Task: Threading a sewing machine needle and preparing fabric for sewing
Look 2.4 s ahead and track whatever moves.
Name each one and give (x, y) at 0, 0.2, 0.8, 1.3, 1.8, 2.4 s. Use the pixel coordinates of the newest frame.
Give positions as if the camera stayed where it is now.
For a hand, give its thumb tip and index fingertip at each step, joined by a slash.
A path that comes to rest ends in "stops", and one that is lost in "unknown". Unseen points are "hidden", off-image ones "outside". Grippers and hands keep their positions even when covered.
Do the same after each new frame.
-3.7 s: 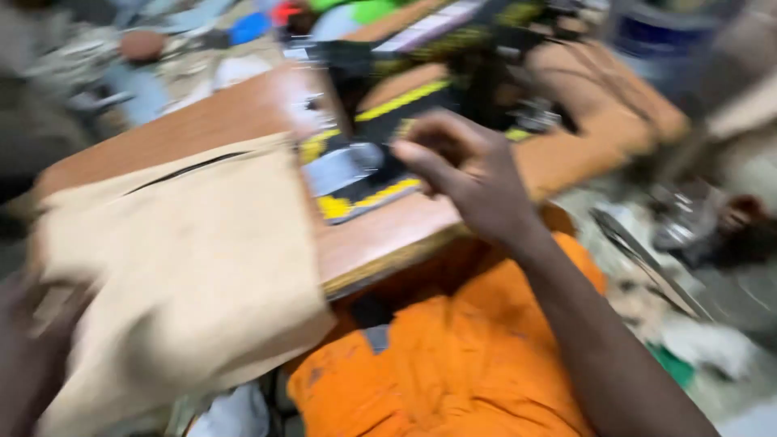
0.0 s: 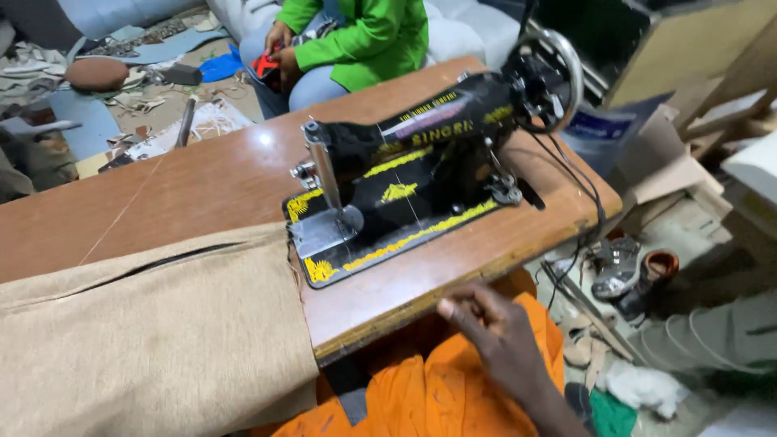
right hand: (446, 305)/(442, 308) (451, 320)/(450, 322) (455, 313)/(453, 314) (401, 98)/(403, 96) (359, 111)/(369, 133) (432, 212)/(434, 238)

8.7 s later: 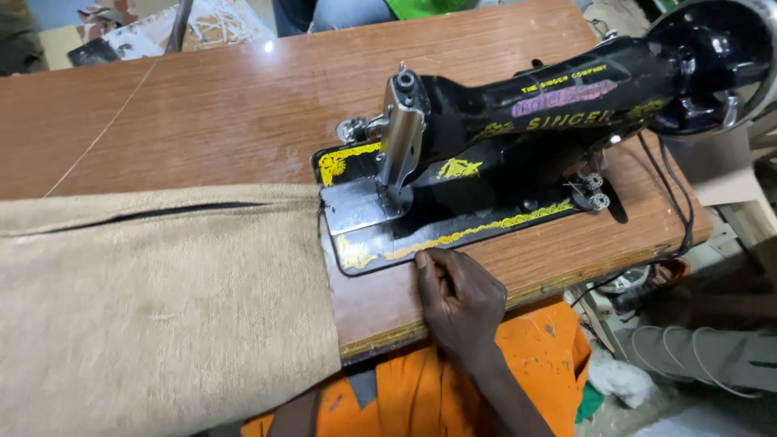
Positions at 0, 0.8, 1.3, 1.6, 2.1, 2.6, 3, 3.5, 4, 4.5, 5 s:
small metal bobbin: hidden (429, 416) (427, 405) (423, 404) (402, 386) (401, 383) (398, 372) (429, 389) (409, 349) (397, 335) (383, 337)
left hand: (387, 423)/(383, 421) (421, 421)/(406, 412) (421, 419)/(409, 391) (416, 415)/(410, 386) (406, 405)/(400, 369) (387, 386)/(389, 355) (390, 360)/(389, 335) (424, 391)/(426, 375) (389, 383)/(387, 360) (390, 367)/(393, 331) (380, 359)/(384, 322)
right hand: (423, 255)/(421, 258) (459, 413)/(443, 395) (431, 427)/(422, 385) (426, 428)/(420, 387) (419, 401)/(420, 359) (428, 388)/(414, 366) (419, 381)/(408, 367) unknown

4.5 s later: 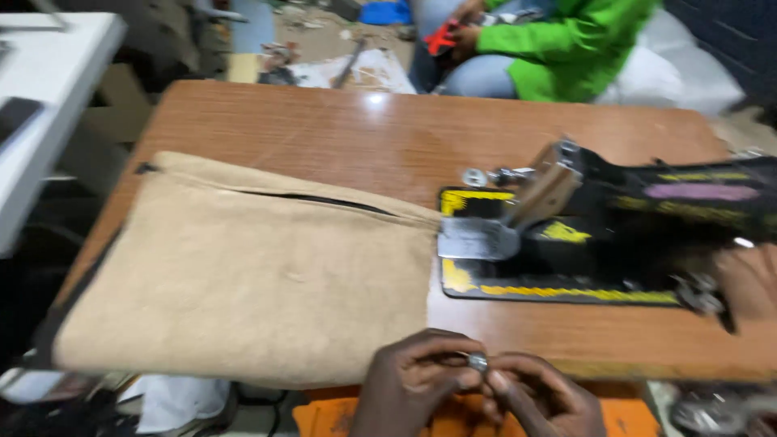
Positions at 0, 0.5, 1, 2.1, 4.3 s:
small metal bobbin: (478, 362) (476, 353) (490, 388) hidden hidden
left hand: (478, 381)/(483, 353) (475, 368)/(481, 340) (466, 396)/(471, 381) (482, 367)/(486, 348) (152, 221)/(175, 219)
right hand: (497, 375)/(494, 373) (493, 369)/(489, 356) (531, 336)/(480, 342) (487, 363)/(460, 343) (475, 305)/(467, 299)

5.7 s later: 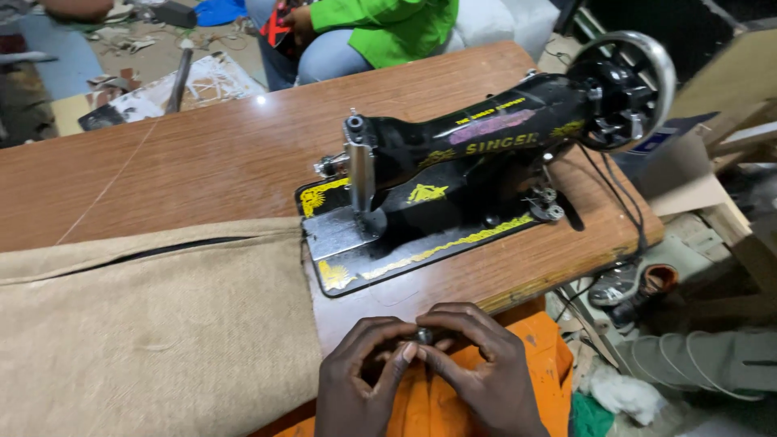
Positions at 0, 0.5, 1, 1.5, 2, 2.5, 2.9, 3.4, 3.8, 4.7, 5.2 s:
beige fabric with black zipper: (140, 340) (140, 340) (140, 340) (140, 340) (140, 340) (134, 372) (169, 375) (239, 367) (248, 373) (215, 375) (209, 367)
small metal bobbin: (424, 335) (508, 221) (559, 210) stops
left hand: (408, 343)/(414, 327) (356, 355)/(365, 349) (353, 357)/(356, 346) (351, 346)/(355, 337) (255, 304)/(255, 290) (295, 247)/(290, 235) (191, 310)/(176, 286) (10, 371)/outside outside (23, 383)/outside (249, 317)/(207, 273)
right hand: (420, 343)/(421, 316) (503, 229)/(510, 216) (560, 218)/(576, 204) (540, 249)/(563, 227) (323, 417)/(327, 380) outside/(311, 425) (358, 423)/(376, 431) (380, 342)/(383, 337) (154, 355)/(174, 280) (295, 365)/(306, 295) (300, 359)/(313, 294)

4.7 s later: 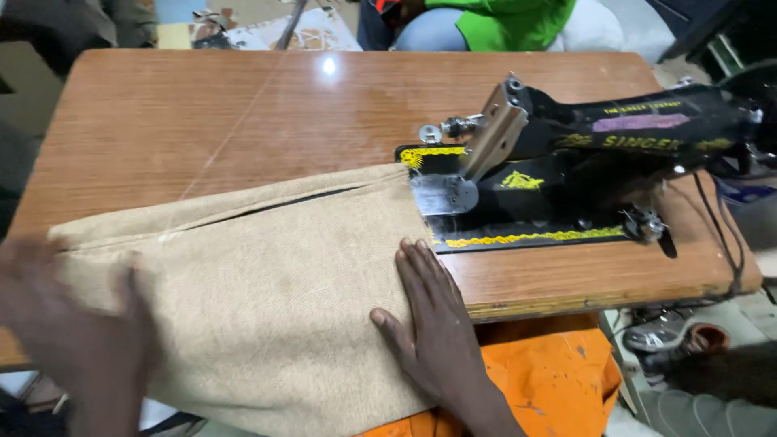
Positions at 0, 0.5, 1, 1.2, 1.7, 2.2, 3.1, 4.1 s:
beige fabric with black zipper: (267, 303) (258, 296) (262, 272) stops
strand of beige thread: (225, 140) (225, 140) (225, 140) (239, 111) (277, 122) (460, 237) (539, 211) (550, 131)
left hand: (141, 255)/(70, 236) (338, 252)/(306, 203) (283, 201)/(270, 174) (205, 186)/(176, 176) (306, 178)/(309, 184) (447, 285)/(450, 284) (440, 333)/(429, 313) (575, 118)/(554, 108)
right hand: (377, 305)/(400, 244) (378, 303)/(404, 246) (386, 315)/(399, 258) (388, 314)/(401, 258) (395, 275)/(398, 234) (473, 144)/(443, 148) (577, 176)/(556, 177) (518, 157)/(520, 151)

